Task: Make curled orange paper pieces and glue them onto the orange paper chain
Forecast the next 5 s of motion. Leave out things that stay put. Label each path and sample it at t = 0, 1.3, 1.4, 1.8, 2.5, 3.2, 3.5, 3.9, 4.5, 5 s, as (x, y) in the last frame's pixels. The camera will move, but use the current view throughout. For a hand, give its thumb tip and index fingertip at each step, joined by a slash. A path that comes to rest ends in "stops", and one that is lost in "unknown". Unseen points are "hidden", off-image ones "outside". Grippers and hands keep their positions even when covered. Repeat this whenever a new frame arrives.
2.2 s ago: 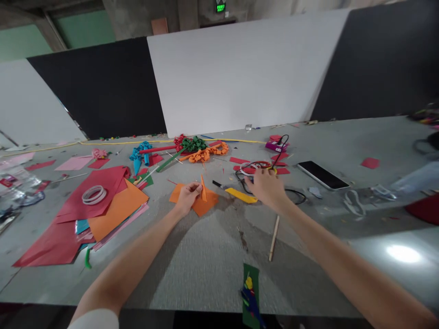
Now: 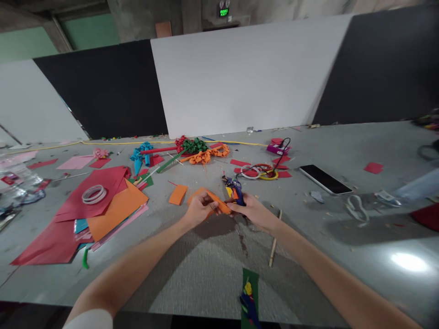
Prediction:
blue hot glue gun: (235, 187) (233, 188) (233, 188) (247, 179) (247, 179) (246, 179) (245, 179) (243, 182) (256, 173) (246, 187)
folded orange paper strip: (218, 202) (207, 198) (207, 198) (208, 195) (208, 194) (208, 195) (208, 196) (208, 197) (211, 194) (217, 199)
left hand: (222, 203)/(217, 203) (217, 199)/(207, 202) (218, 199)/(208, 202) (213, 195)/(206, 199) (213, 195)/(205, 200) (214, 196)/(207, 200) (215, 196)/(207, 200) (215, 196)/(206, 201) (215, 196)/(207, 200) (219, 201)/(209, 203)
right hand: (225, 204)/(227, 200) (230, 198)/(236, 183) (230, 198)/(237, 184) (242, 188)/(250, 181) (243, 189)/(251, 182) (248, 191)/(251, 189) (248, 191)/(250, 189) (247, 193)/(246, 186) (250, 184)/(257, 185) (237, 192)/(237, 184)

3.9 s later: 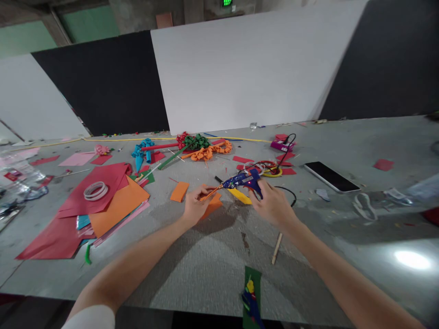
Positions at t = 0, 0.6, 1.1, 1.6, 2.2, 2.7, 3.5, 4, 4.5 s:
blue hot glue gun: (246, 179) (259, 170) (249, 185) (260, 188) stops
folded orange paper strip: (209, 195) (212, 192) (219, 196) (221, 198) (221, 201) (220, 200) (215, 189) (221, 195) (224, 195)
left hand: (217, 194)/(208, 199) (217, 193)/(209, 197) (221, 199)/(211, 200) (226, 202)/(220, 199) (224, 202)/(221, 202) (224, 202)/(221, 202) (215, 190)/(211, 187) (219, 195)/(215, 194) (218, 194)/(218, 198)
right hand: (250, 190)/(249, 183) (253, 181)/(260, 182) (239, 190)/(239, 181) (232, 198)/(231, 199) (226, 203)/(225, 200) (229, 201)/(226, 200) (240, 189)/(233, 187) (228, 198)/(225, 196) (229, 198)/(227, 191)

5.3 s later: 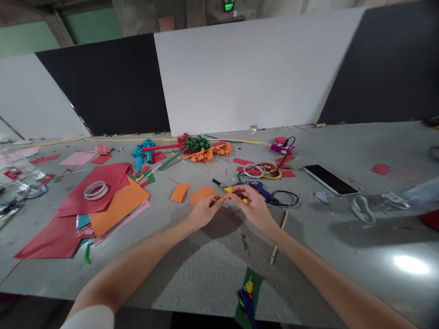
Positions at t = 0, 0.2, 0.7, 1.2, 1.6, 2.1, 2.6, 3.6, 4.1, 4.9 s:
blue hot glue gun: (261, 189) (261, 189) (261, 189) (261, 189) (261, 189) (261, 189) (254, 187) (241, 179) (238, 181) (241, 184)
folded orange paper strip: (227, 196) (227, 196) (224, 194) (228, 192) (225, 195) (217, 201) (210, 194) stops
left hand: (224, 199)/(222, 206) (223, 199)/(222, 206) (223, 198)/(220, 203) (221, 195)/(221, 202) (221, 197)/(221, 194) (213, 187)/(213, 195) (213, 187)/(216, 191) (220, 198)/(215, 193) stops
right hand: (231, 194)/(232, 192) (231, 194)/(232, 192) (232, 196)/(233, 189) (238, 190)/(237, 189) (234, 195)/(234, 193) (243, 187)/(243, 187) (253, 189)/(264, 188) (243, 188)/(247, 186) (244, 190)/(245, 186) (246, 193)/(248, 188)

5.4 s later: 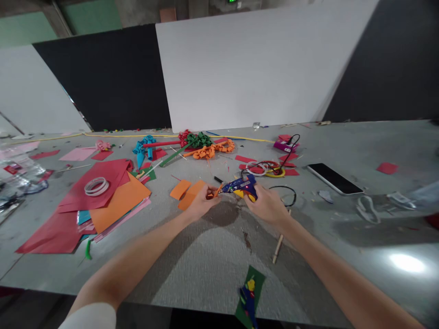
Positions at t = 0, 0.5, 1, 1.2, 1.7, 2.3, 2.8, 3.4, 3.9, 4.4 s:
blue hot glue gun: (241, 185) (242, 185) (242, 185) (242, 185) (243, 183) (245, 182) (248, 181) (251, 179) (259, 175) (262, 185)
folded orange paper strip: (214, 194) (215, 194) (215, 194) (215, 194) (216, 194) (216, 194) (217, 194) (217, 194) (217, 193) (222, 198)
left hand: (224, 198)/(218, 192) (224, 199)/(218, 192) (225, 199)/(218, 192) (226, 199)/(218, 193) (225, 200)/(219, 193) (225, 200)/(219, 193) (225, 200)/(218, 193) (226, 200)/(219, 193) (220, 195)/(220, 194) (223, 200)/(223, 202)
right hand: (245, 194)/(248, 188) (247, 193)/(249, 190) (248, 193)/(248, 187) (249, 193)/(248, 187) (250, 192)/(250, 186) (252, 191)/(253, 191) (254, 190)/(254, 188) (256, 187)/(257, 183) (258, 182)/(267, 179) (234, 197)/(232, 189)

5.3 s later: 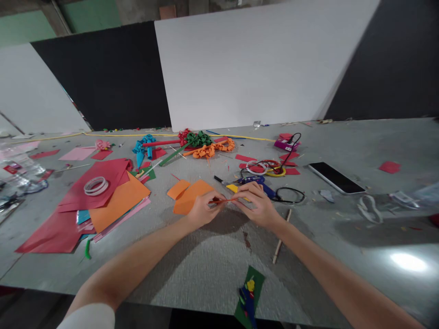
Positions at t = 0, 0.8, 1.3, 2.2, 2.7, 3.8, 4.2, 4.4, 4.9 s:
left hand: (226, 202)/(226, 203) (224, 198)/(222, 199) (224, 198)/(222, 199) (223, 200)/(223, 200) (222, 200)/(219, 202) (225, 201)/(217, 208) stops
right hand: (234, 200)/(232, 200) (236, 196)/(233, 196) (237, 196)/(233, 196) (243, 190)/(246, 203) (243, 188)/(239, 190) (235, 191)/(237, 189) (243, 184)/(244, 194) (243, 185)/(247, 201) (245, 186)/(235, 183)

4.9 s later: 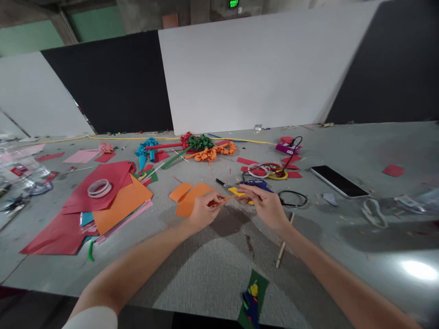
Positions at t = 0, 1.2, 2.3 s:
left hand: (225, 202)/(218, 209) (228, 208)/(225, 215) (225, 202)/(224, 202)
right hand: (247, 189)/(238, 186) (230, 203)/(232, 206) (240, 196)/(243, 210)

